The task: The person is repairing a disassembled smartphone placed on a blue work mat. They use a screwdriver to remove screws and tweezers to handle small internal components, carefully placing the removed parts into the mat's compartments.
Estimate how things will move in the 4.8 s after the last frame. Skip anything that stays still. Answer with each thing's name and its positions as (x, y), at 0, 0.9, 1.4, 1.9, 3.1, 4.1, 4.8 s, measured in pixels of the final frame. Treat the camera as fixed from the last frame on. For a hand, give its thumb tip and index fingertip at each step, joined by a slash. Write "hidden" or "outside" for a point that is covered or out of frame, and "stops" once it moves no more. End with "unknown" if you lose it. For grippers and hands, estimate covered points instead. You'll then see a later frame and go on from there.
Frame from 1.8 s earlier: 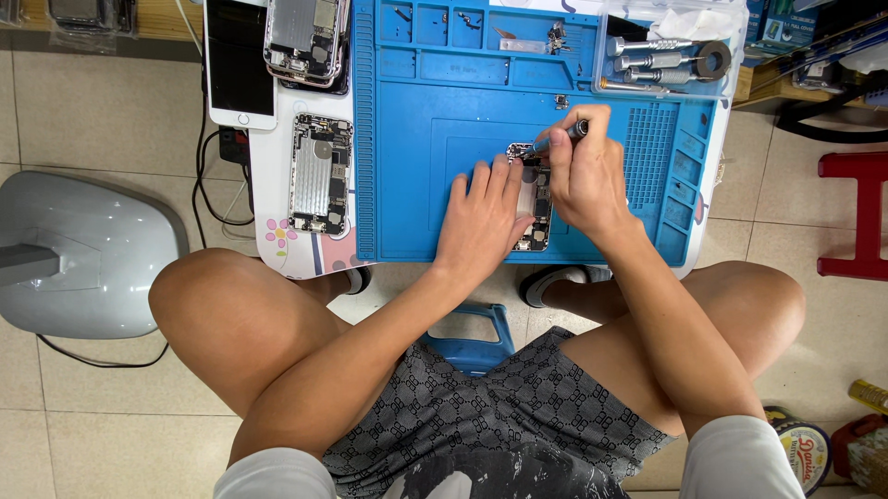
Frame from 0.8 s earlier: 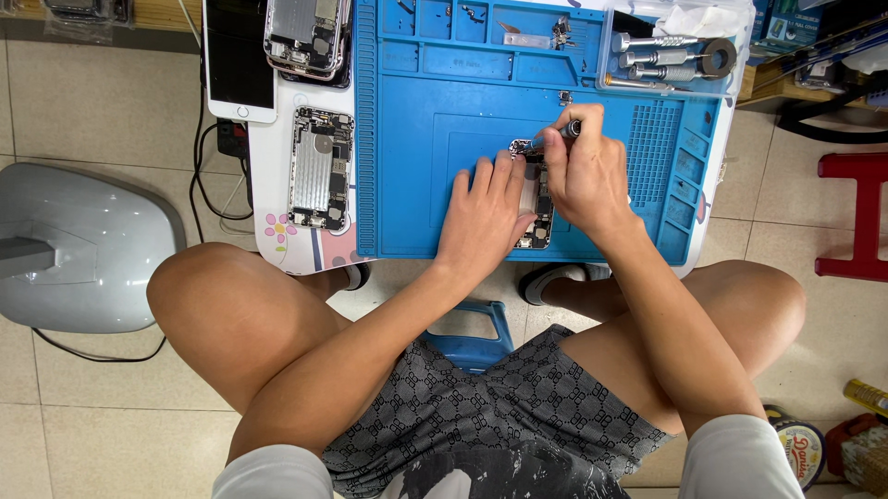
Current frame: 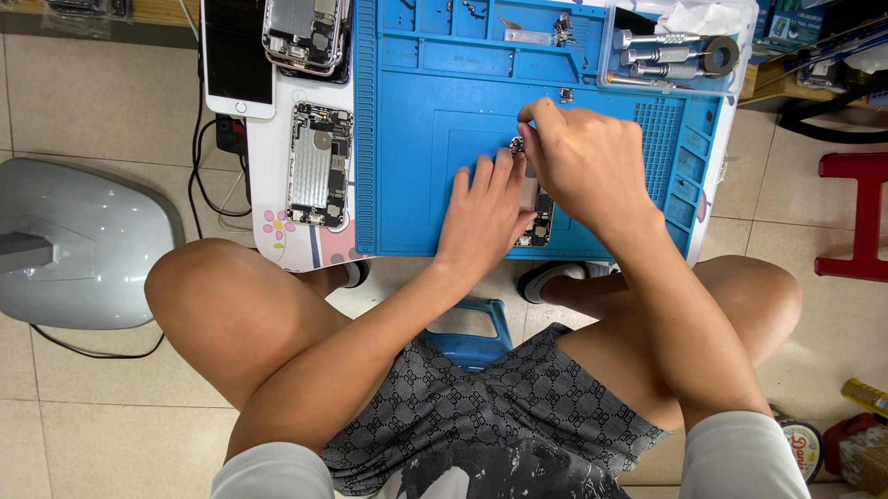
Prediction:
blue precision screwdriver: hidden hidden hidden hidden (570, 130) (621, 141) (763, 76)
left hand: (533, 216)/(517, 160) (535, 215)/(518, 153) (535, 214)/(518, 152) (535, 214)/(519, 152) (535, 213)/(519, 153) (534, 159)/(539, 156) (546, 182)/(542, 183)
right hand: (532, 125)/(533, 122) (540, 124)/(539, 112) (538, 122)/(536, 111) (538, 121)/(535, 112) (549, 128)/(553, 106) (598, 127)/(613, 111) (757, 78)/(763, 71)

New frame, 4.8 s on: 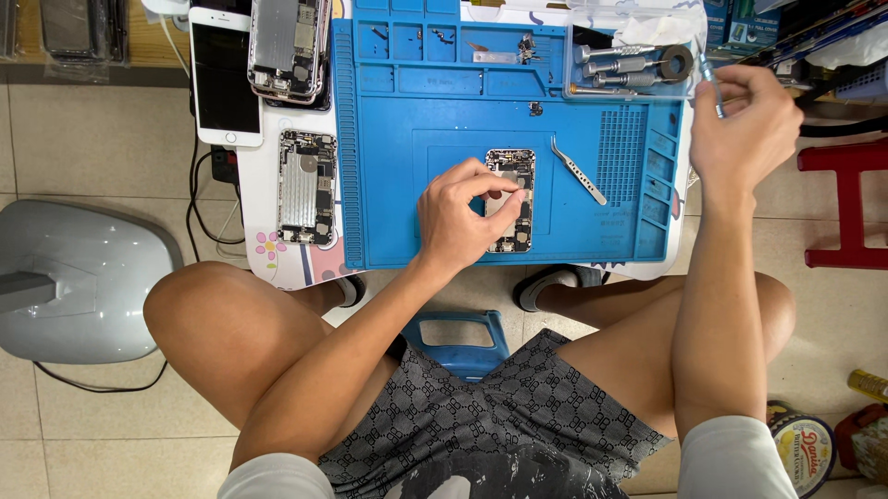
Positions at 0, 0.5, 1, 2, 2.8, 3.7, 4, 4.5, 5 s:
blue precision screwdriver: (708, 80) (695, 96) stops
curved metal tweezers: (579, 172) (579, 172) (579, 172) (593, 163) (591, 178) (583, 182) (569, 150) (500, 137) (500, 135)
left hand: (520, 189)/(516, 190) (499, 172)/(504, 176) (489, 154)/(489, 150) (495, 161)/(496, 159) (503, 169)/(505, 170) (502, 175)/(507, 168) (482, 184)/(483, 164) (481, 219)/(472, 190) (482, 220)/(472, 192)
right hand: (709, 82)/(714, 75) (694, 89)/(700, 81) (585, 150)/(595, 147) (587, 162)/(577, 141) (539, 171)/(542, 177) (532, 176)/(535, 183) (525, 149)/(524, 147) (474, 133)/(470, 130) (473, 132)/(469, 129)

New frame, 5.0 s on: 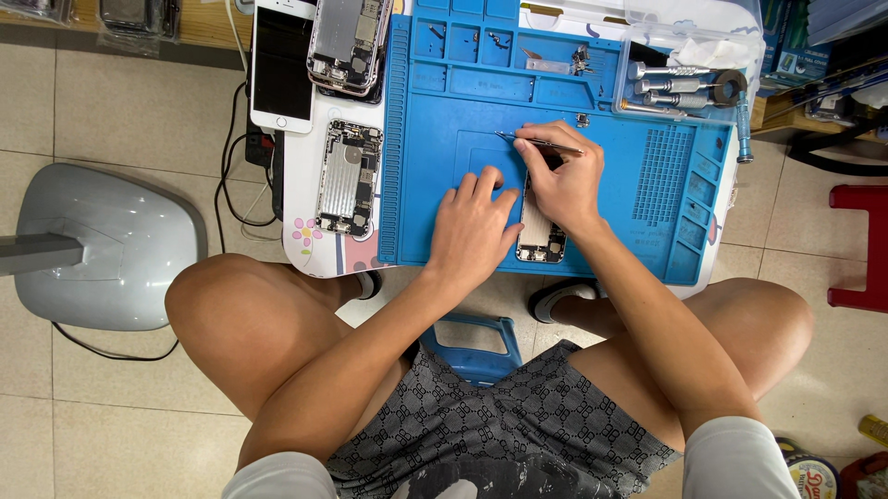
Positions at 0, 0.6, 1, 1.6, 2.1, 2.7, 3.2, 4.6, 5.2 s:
curved metal tweezers: (547, 144) (575, 147) (737, 220) (723, 242) (685, 240) (694, 276) (841, 318) (787, 313) (782, 307)
left hand: (517, 227)/(510, 197) (498, 232)/(497, 199) (493, 234)/(498, 205) (490, 218)/(482, 229) (485, 227)/(477, 238) (463, 240)/(457, 250) (475, 327)/(472, 333) (436, 105)/(436, 96) (424, 39)/(434, 13)
right hand: (520, 139)/(517, 135) (541, 139)/(542, 131) (693, 197)/(696, 194) (697, 226)/(698, 217) (668, 227)/(666, 221) (677, 259)/(673, 250) (813, 300)/(808, 291) (766, 292)/(767, 284) (758, 286)/(754, 279)

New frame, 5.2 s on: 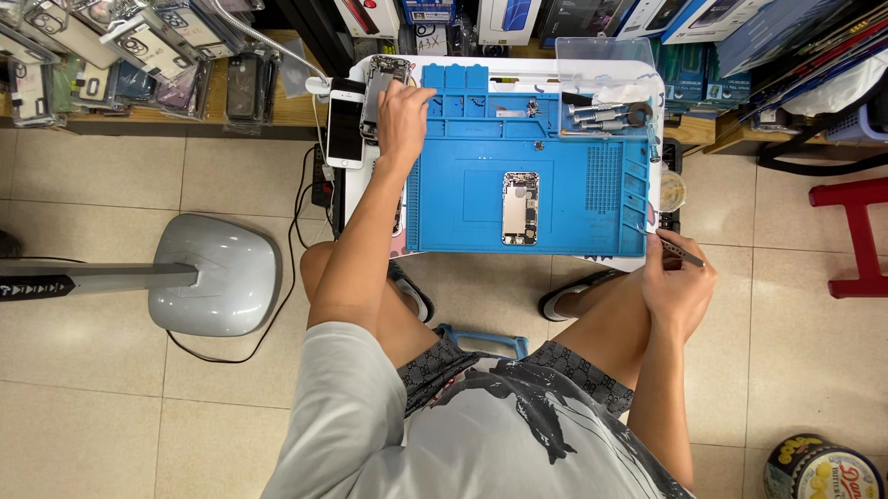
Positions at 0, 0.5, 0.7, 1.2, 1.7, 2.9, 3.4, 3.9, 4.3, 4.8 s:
curved metal tweezers: (674, 248) (701, 233) (726, 216) (723, 191) (694, 195) (705, 184) (707, 200) (692, 217) (662, 197) (555, 134)
left hand: (430, 105)/(435, 90) (398, 137)/(390, 150) (313, 184)/(311, 205) (320, 178)/(316, 188) (332, 187)/(330, 199) (341, 179)/(341, 184) (364, 180)/(351, 199) (407, 203)/(392, 212) (457, 199)/(432, 210) (503, 167)/(489, 175)
right hand: (656, 236)/(656, 233) (689, 225)/(683, 215) (714, 201)/(707, 195) (697, 188)/(713, 183) (698, 198)/(687, 201) (702, 197)/(692, 194) (701, 213)/(684, 205) (687, 234)/(670, 226) (652, 206)/(635, 203) (547, 152)/(538, 146)

